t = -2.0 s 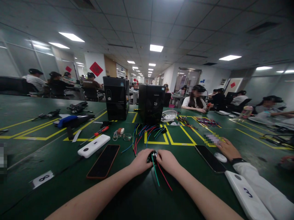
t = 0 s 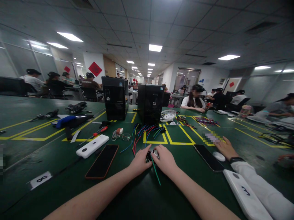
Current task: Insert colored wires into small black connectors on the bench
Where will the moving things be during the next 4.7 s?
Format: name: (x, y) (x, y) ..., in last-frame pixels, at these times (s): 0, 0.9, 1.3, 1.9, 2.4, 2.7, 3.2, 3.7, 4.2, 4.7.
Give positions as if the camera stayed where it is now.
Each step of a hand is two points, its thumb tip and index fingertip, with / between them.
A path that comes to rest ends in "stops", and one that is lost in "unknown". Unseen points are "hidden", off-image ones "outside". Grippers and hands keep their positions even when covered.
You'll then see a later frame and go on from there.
small black connector: (150, 157) (152, 157) (152, 157) (152, 157) (152, 157) (153, 157) (161, 153) (179, 138) (185, 141) (185, 140)
green wire: (156, 170) (163, 168) (165, 167) hidden hidden hidden hidden hidden hidden hidden
right hand: (153, 154)/(154, 152) (158, 149)/(158, 150) (160, 150)/(164, 152) (165, 155)/(164, 153) (165, 156)/(166, 156) (162, 150)/(161, 149) (162, 152)/(165, 151) (181, 139)/(181, 139) (187, 135)/(188, 135) (187, 138)/(185, 136)

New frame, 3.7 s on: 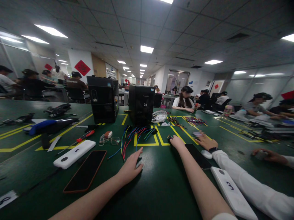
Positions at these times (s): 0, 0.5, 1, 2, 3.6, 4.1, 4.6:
small black connector: (170, 139) (175, 142) (175, 141) (176, 142) (176, 142) (176, 142) hidden
left hand: (142, 165)/(143, 148) (142, 165)/(143, 148) (142, 165)/(144, 149) (142, 165)/(145, 151) (142, 166)/(145, 153) stops
right hand: (172, 139)/(172, 139) (177, 135)/(178, 136) (177, 139)/(175, 137) (180, 138)/(179, 136) (181, 134)/(181, 133) (181, 140)/(179, 137) unknown

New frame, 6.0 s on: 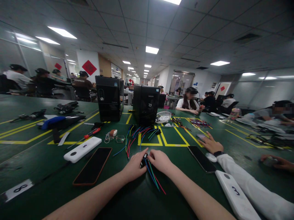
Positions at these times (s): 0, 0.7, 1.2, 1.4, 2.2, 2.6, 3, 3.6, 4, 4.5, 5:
green wire: (152, 174) (155, 174) (154, 170) (160, 170) (159, 172) (159, 174) hidden hidden hidden hidden (159, 175)
red wire: (158, 182) (155, 181) (154, 182) (154, 181) (159, 184) (162, 175) hidden hidden hidden hidden hidden
blue wire: (151, 175) (151, 179) (150, 179) (150, 179) (149, 181) (152, 180) hidden hidden hidden hidden (157, 178)
right hand: (149, 156)/(150, 158) (148, 158)/(149, 163) (149, 152)/(149, 156) (152, 152)/(154, 155) (147, 162)/(147, 164) (151, 152)/(153, 155) (143, 163)/(142, 158) (144, 161)/(140, 159) (144, 161)/(142, 157) (146, 153)/(147, 154) (153, 159)/(157, 159)

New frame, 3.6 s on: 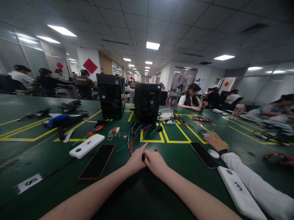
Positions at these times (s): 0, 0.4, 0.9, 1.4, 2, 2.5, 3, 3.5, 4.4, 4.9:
small black connector: (144, 158) (145, 157) (146, 157) (148, 158) (148, 157) (148, 157) (148, 157) (148, 156) (182, 139) (183, 140)
red wire: hidden hidden hidden hidden hidden hidden (156, 152) (151, 155) hidden hidden
blue wire: hidden hidden hidden (159, 174) hidden hidden hidden (177, 162) hidden hidden
left hand: (147, 161)/(148, 143) (147, 161)/(148, 143) (149, 162)/(148, 143) (150, 164)/(148, 144) (149, 162)/(148, 145) (149, 162)/(149, 145) (149, 162)/(148, 145) (149, 162)/(149, 144) (149, 161)/(151, 146) (149, 162)/(152, 147)
right hand: (146, 157)/(143, 155) (146, 157)/(145, 154) (148, 150)/(149, 151) (155, 156)/(159, 155) (158, 159)/(158, 155) (161, 155)/(159, 153) (161, 157)/(160, 155) (151, 154)/(154, 151) (182, 140)/(183, 138) (185, 136)/(183, 134)

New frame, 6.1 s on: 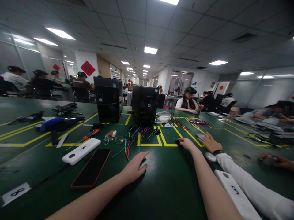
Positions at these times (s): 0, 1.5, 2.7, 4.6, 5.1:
right hand: (181, 143)/(177, 140) (185, 141)/(183, 139) (186, 143)/(184, 143) (185, 135)/(187, 138) unknown

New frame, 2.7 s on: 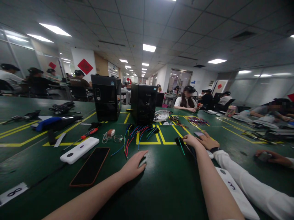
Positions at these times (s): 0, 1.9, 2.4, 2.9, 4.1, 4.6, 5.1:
small black connector: (179, 141) (179, 141) (179, 141) (179, 141) (179, 141) (177, 140) (158, 153)
right hand: (184, 141)/(182, 141) (183, 133)/(185, 136) unknown

